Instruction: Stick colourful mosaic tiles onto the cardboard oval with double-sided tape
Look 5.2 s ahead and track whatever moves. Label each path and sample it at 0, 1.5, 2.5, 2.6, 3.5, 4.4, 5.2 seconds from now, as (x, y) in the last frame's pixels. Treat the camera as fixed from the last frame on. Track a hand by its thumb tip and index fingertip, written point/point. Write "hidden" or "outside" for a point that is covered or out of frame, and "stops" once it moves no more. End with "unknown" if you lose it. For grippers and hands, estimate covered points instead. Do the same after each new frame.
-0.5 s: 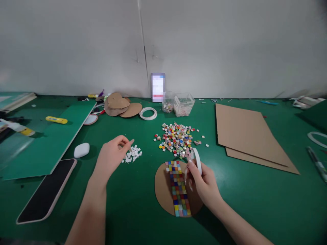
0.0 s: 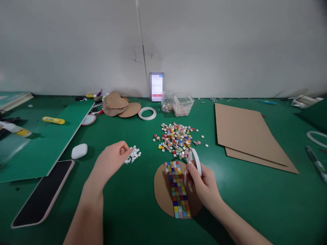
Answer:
white double-sided tape roll: (195, 163) (194, 163) (194, 162) (194, 162) (193, 164) (190, 169) (182, 163)
left hand: (134, 148)/(127, 156) (131, 146)/(130, 147) (131, 151)/(136, 146) (130, 148)/(136, 147) (141, 141)/(137, 150) (160, 156)/(165, 161) (171, 169)/(182, 160)
right hand: (188, 163)/(189, 178) (187, 163)/(189, 178) (188, 163)/(189, 177) (188, 163)/(189, 176) (186, 165)/(189, 178) (180, 178)/(169, 174) (179, 175)/(179, 188)

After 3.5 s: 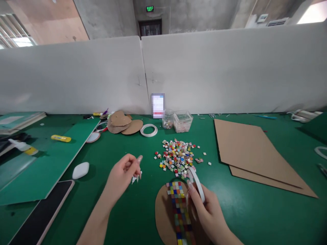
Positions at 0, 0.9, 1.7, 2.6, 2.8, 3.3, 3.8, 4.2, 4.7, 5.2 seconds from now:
white double-sided tape roll: (196, 185) (193, 191) (184, 184) (177, 198) (178, 197) (178, 196) (178, 196) (178, 196) (179, 195) (179, 194)
left hand: (142, 160)/(139, 169) (162, 176)/(166, 182) (173, 191)/(184, 181) (171, 179)/(178, 189) (171, 180)/(179, 189) (172, 183)/(180, 191) (172, 183)/(178, 194) (172, 183)/(176, 196) (176, 190)/(178, 195) (172, 191)/(174, 192)
right hand: (189, 187)/(193, 203) (183, 202)/(170, 198) (181, 199)/(182, 215) (178, 208)/(188, 229) (180, 205)/(191, 225) (181, 204)/(193, 224) (181, 202)/(192, 221) (181, 203)/(193, 222) (182, 204)/(190, 223) (181, 203)/(191, 221)

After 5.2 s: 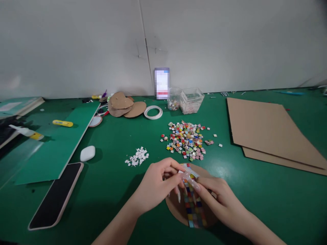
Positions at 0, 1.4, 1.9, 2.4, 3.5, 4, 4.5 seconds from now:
white double-sided tape roll: (190, 176) (190, 180) (192, 181) (206, 187) (199, 181) (204, 174) (204, 174)
left hand: (182, 174)/(185, 175) (184, 168)/(179, 154) (170, 156)/(164, 149) (185, 168)/(183, 164) (192, 184)/(186, 182) (196, 195)/(197, 201) (194, 192)/(196, 198)
right hand: (192, 185)/(202, 202) (191, 191)/(205, 209) (193, 205)/(207, 225) (209, 178)/(210, 198) (201, 180)/(203, 200) (197, 176)/(197, 195) (196, 174)/(199, 194)

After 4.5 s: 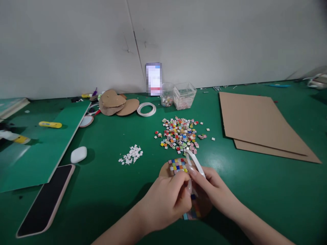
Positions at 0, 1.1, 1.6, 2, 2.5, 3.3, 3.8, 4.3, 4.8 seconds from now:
white double-sided tape roll: (196, 167) (199, 168) (195, 172) (195, 173) (193, 174) (191, 174) (192, 174) (192, 173) (196, 170)
left hand: (186, 186)/(188, 192) (190, 183)/(186, 194) (191, 184)/(182, 195) (189, 180)/(183, 197) (191, 183)/(185, 199) (190, 180)/(184, 197) (192, 182)/(184, 195) (191, 182)/(182, 193) (188, 179)/(185, 195)
right hand: (188, 168)/(191, 188) (190, 173)/(194, 189) (191, 171)/(195, 191) (191, 171)/(196, 194) (191, 171)/(197, 195) (190, 170)/(193, 188) (189, 169)/(194, 189) (189, 171)/(192, 194) (191, 168)/(195, 188)

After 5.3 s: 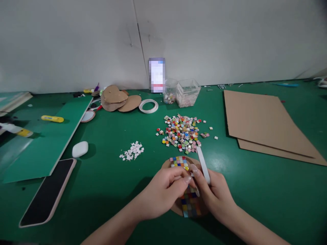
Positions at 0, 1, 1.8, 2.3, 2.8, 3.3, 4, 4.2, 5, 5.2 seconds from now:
white double-sided tape roll: (203, 165) (198, 166) (199, 165) (201, 165) (198, 167) (198, 174) (197, 174) (198, 174) (204, 170) (204, 171)
small mosaic tile: (192, 175) hidden hidden (190, 174) (193, 169) (197, 169) (196, 170) (197, 170) (196, 182) (195, 182)
white tape backing scrap: hidden hidden hidden hidden (186, 173) (136, 145) hidden hidden hidden hidden
left hand: (189, 178)/(191, 192) (188, 177)/(185, 189) (188, 174)/(192, 183) (186, 177)/(185, 187) (183, 173)/(184, 183) (142, 145)/(142, 149) (131, 144)/(135, 144) (142, 140)/(142, 142) (197, 175)/(188, 187) (196, 174)/(189, 187)
right hand: (192, 170)/(197, 189) (189, 172)/(191, 188) (189, 171)/(182, 176) (190, 170)/(186, 180) (191, 162)/(192, 179) (197, 159)/(196, 181) (195, 161)/(197, 182) (196, 160)/(197, 181) (187, 184)/(195, 193) (185, 184)/(194, 194)

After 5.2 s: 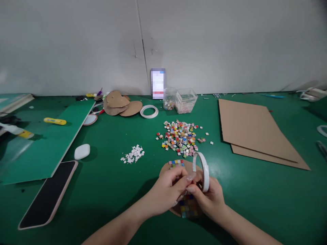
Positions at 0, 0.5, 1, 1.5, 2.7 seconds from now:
white double-sided tape roll: (201, 172) (201, 173) (201, 167) (197, 160) (197, 159)
left hand: (193, 175)/(187, 187) (197, 178)/(187, 191) (170, 159)/(164, 170) (170, 160)/(165, 170) (169, 163)/(167, 168)
right hand: (184, 184)/(192, 194) (185, 189)/(196, 201) (193, 170)/(196, 188) (190, 160)/(188, 169) (192, 158)/(189, 167)

